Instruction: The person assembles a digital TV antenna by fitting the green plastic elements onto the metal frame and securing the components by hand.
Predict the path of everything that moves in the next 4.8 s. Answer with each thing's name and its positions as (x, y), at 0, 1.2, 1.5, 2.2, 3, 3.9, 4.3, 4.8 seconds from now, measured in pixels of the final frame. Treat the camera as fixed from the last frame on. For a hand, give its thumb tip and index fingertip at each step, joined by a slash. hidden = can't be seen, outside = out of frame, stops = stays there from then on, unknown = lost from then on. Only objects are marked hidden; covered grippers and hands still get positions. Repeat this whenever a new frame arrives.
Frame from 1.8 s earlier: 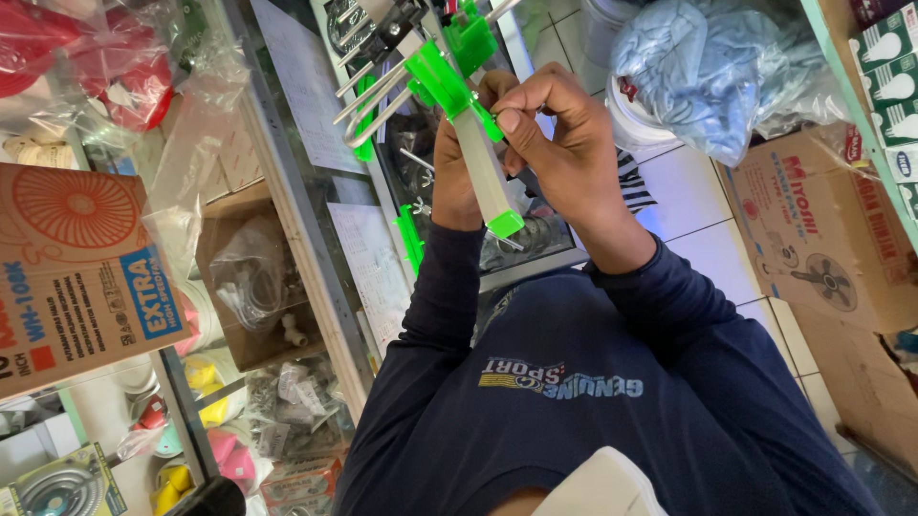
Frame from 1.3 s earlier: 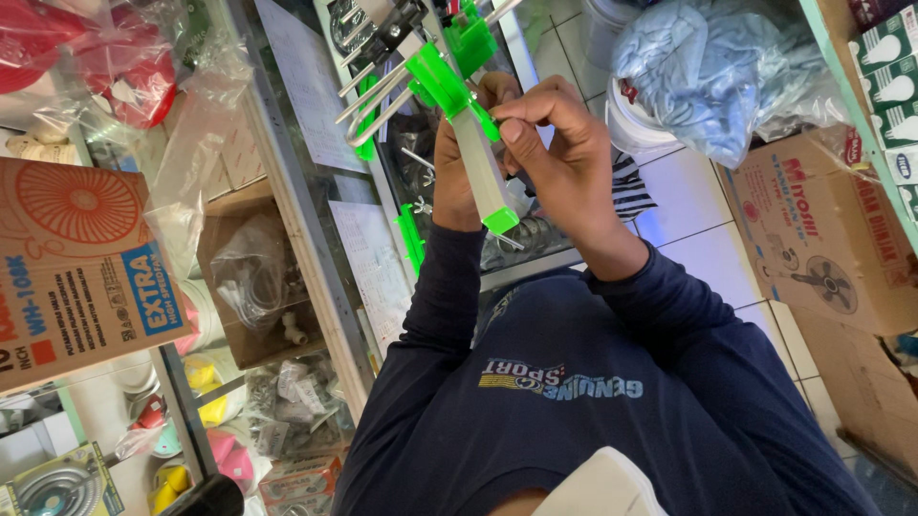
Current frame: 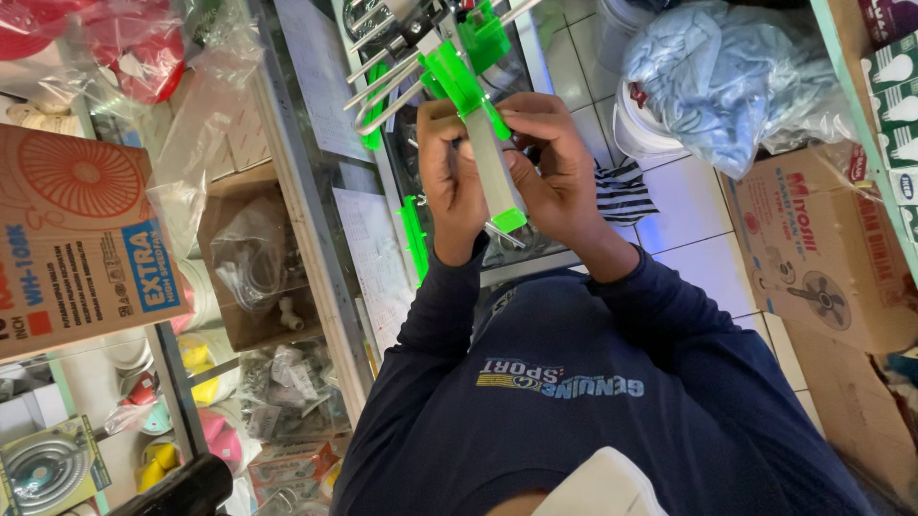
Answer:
TV antenna with metal frame and green plastic fittings: (458, 80) (455, 88) (458, 85) (458, 88) (460, 90) (459, 93) (465, 86) (476, 90)

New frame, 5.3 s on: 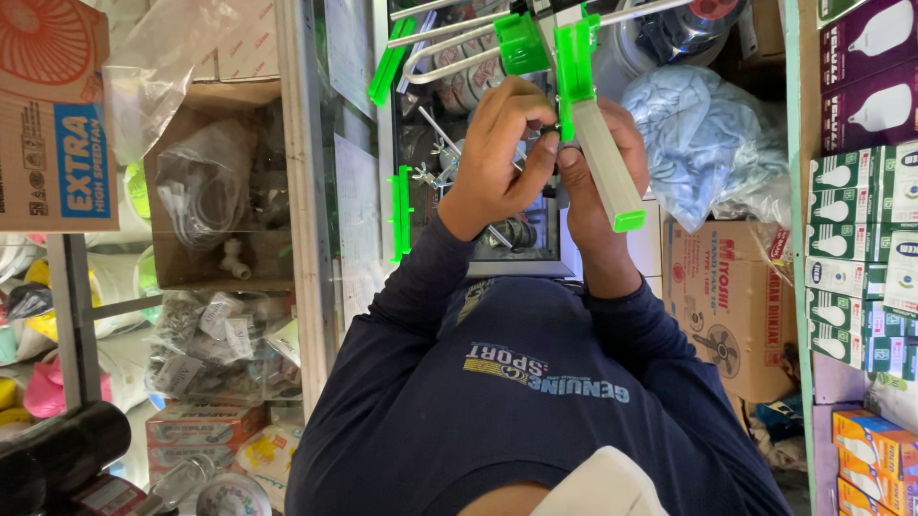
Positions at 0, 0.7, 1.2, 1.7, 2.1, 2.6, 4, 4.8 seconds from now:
TV antenna with metal frame and green plastic fittings: (568, 66) (568, 61) (559, 63) (557, 65) (561, 67) (564, 69) (426, 125) (595, 88)
left hand: (555, 135)/(550, 117) (558, 127)/(560, 116) (555, 128)/(560, 115) (553, 132)/(550, 115) (548, 126)/(553, 118) (554, 136)/(556, 121) (449, 161)/(460, 131) (599, 159)/(609, 122)
right hand: (563, 149)/(583, 113) (565, 150)/(594, 113) (564, 148)/(593, 109) (563, 150)/(593, 113) (569, 153)/(600, 117) (568, 157)/(599, 119) (633, 137)/(640, 121) unknown

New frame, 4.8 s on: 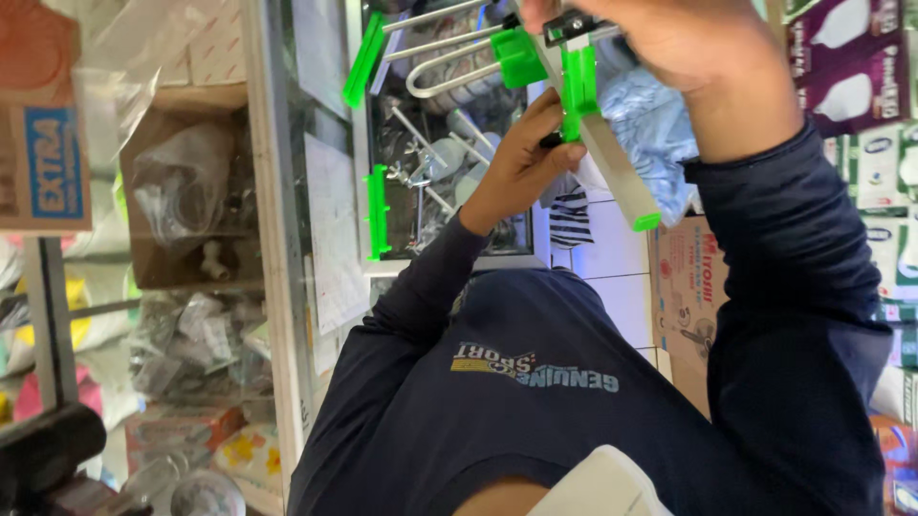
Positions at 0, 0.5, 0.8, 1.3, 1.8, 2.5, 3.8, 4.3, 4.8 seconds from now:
TV antenna with metal frame and green plastic fittings: (571, 79) (618, 72) (622, 97) (614, 102) (648, 81) (488, 143) (413, 143) (410, 143) (387, 181)
left hand: (580, 150)/(588, 113) (604, 135)/(605, 101) (595, 155)/(600, 120) (580, 152)/(589, 117) (600, 130)/(619, 92) (473, 185)/(465, 166) (406, 228)/(396, 195) (405, 209)/(397, 189) (238, 274)/(171, 244)

